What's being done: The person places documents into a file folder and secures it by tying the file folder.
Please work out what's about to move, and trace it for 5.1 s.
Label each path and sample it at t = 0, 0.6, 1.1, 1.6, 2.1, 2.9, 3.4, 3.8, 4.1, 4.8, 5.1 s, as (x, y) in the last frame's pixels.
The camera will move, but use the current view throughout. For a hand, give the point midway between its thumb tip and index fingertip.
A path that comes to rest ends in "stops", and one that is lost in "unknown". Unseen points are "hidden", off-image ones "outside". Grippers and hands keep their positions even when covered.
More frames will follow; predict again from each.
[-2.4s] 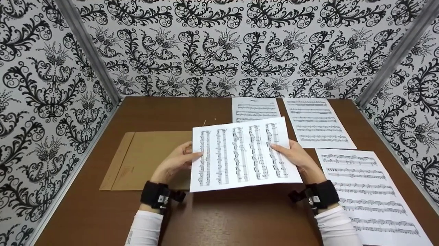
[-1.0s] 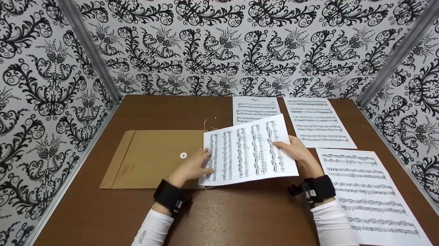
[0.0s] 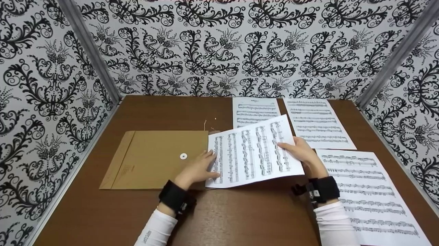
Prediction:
sheet of music: (252, 153) (252, 153) (251, 152) (250, 151) (250, 151) (249, 151) (247, 153) (242, 153) (236, 153) (231, 155) (231, 155)
left hand: (219, 166) (218, 167) (217, 166) (208, 163) (206, 163) stops
right hand: (279, 144) (278, 144) (276, 143) (275, 143) (274, 144) (275, 145) (274, 148) (271, 148) (265, 149) (260, 150) (260, 151)

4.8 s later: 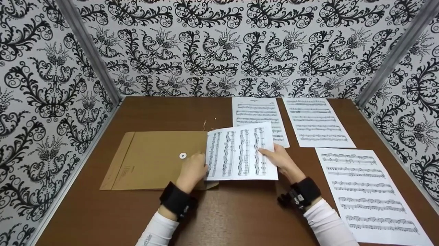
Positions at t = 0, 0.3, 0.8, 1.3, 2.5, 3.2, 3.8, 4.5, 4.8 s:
sheet of music: (230, 154) (231, 154) (224, 155) (219, 154) stops
right hand: (259, 149) (259, 150) (253, 150) (245, 149) (232, 149) (226, 150) (224, 150) (226, 147) (230, 150)

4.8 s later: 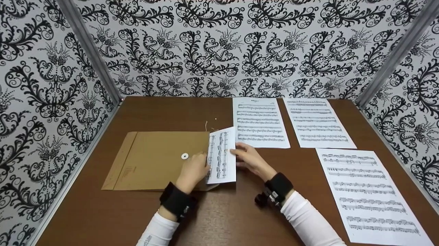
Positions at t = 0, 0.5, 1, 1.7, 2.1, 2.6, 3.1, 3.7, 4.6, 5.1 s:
sheet of music: (217, 156) (217, 155) (218, 156) (216, 156) (217, 156) (216, 157) (214, 156) (213, 155) (209, 152) hidden
right hand: (231, 150) (229, 153) (230, 154) (224, 152) (225, 153) (225, 158) (218, 157) (213, 158) (208, 157) (206, 156)

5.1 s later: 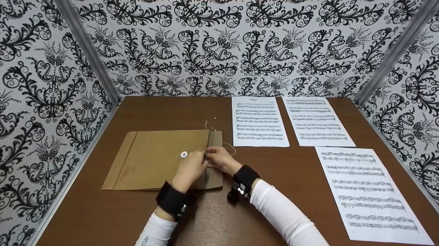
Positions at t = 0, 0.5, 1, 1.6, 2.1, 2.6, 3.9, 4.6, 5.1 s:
left hand: (207, 159) (206, 160) (205, 159) (206, 160) (208, 164) (208, 169) (241, 176) (251, 189) (255, 192)
right hand: (205, 155) (203, 158) (203, 158) (206, 155) (215, 157) (225, 157) (316, 162) (366, 169) (370, 178)

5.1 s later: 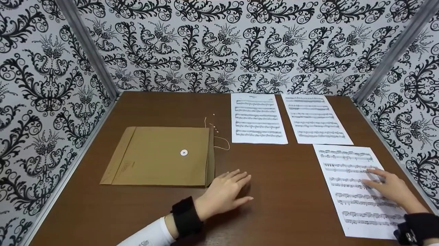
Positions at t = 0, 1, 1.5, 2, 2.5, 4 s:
sheet of music: (361, 188) (348, 190) (334, 190) (321, 190) (305, 189) (276, 188)
right hand: (367, 176) (355, 185) (342, 189) (326, 189) (309, 187) (288, 184)

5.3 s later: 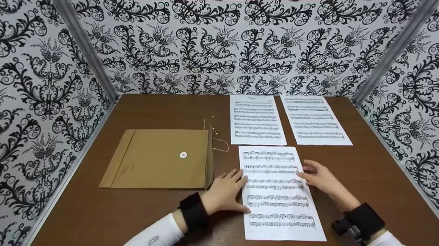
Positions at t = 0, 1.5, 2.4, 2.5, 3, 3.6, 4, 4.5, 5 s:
sheet of music: (276, 189) (277, 187) (280, 182) (281, 180) (282, 170) (279, 165) (276, 165) (271, 163) (263, 160)
right hand: (302, 169) (300, 173) (301, 168) (302, 167) (307, 160) (305, 158) (304, 157) (299, 157) (293, 156)

